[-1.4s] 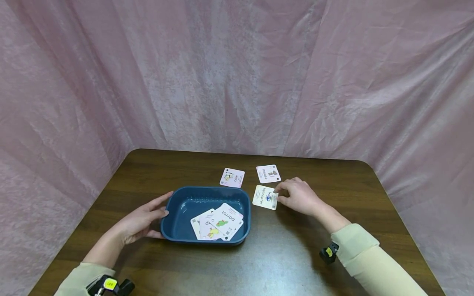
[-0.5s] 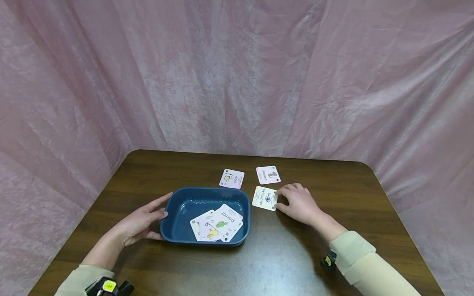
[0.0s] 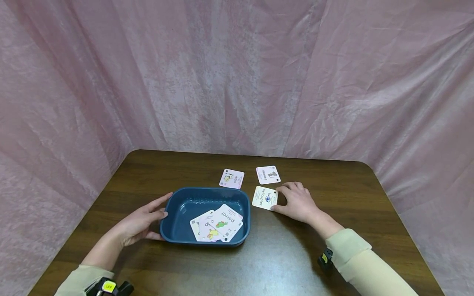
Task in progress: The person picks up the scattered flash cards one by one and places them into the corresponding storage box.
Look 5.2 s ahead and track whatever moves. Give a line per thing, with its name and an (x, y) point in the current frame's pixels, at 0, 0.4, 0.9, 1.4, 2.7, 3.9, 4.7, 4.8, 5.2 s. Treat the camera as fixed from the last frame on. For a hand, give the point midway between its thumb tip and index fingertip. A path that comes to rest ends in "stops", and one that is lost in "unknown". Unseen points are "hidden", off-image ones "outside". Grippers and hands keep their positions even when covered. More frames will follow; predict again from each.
helicopter flash card: (265, 198) (265, 198) (266, 198) (269, 198) (273, 196) (277, 191) (281, 188) stops
right hand: (271, 198) (270, 198) (271, 199) (275, 199) (280, 189) (284, 183) (289, 178) stops

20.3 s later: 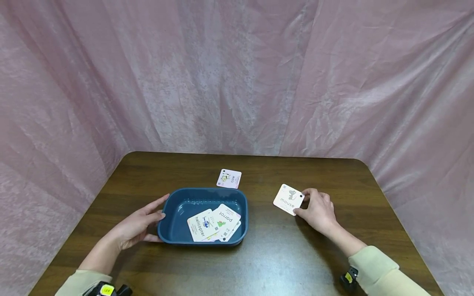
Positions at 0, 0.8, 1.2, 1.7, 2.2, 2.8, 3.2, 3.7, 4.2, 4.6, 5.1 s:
mouse flash card: (289, 200) (289, 199) (289, 199) (290, 196) (291, 195) (291, 193) (291, 189) (289, 185) (283, 181) (278, 180) (272, 179)
right hand: (297, 201) (300, 195) (300, 193) (302, 191) (302, 189) (303, 185) (303, 182) (301, 177) (296, 173) (290, 172) (284, 172)

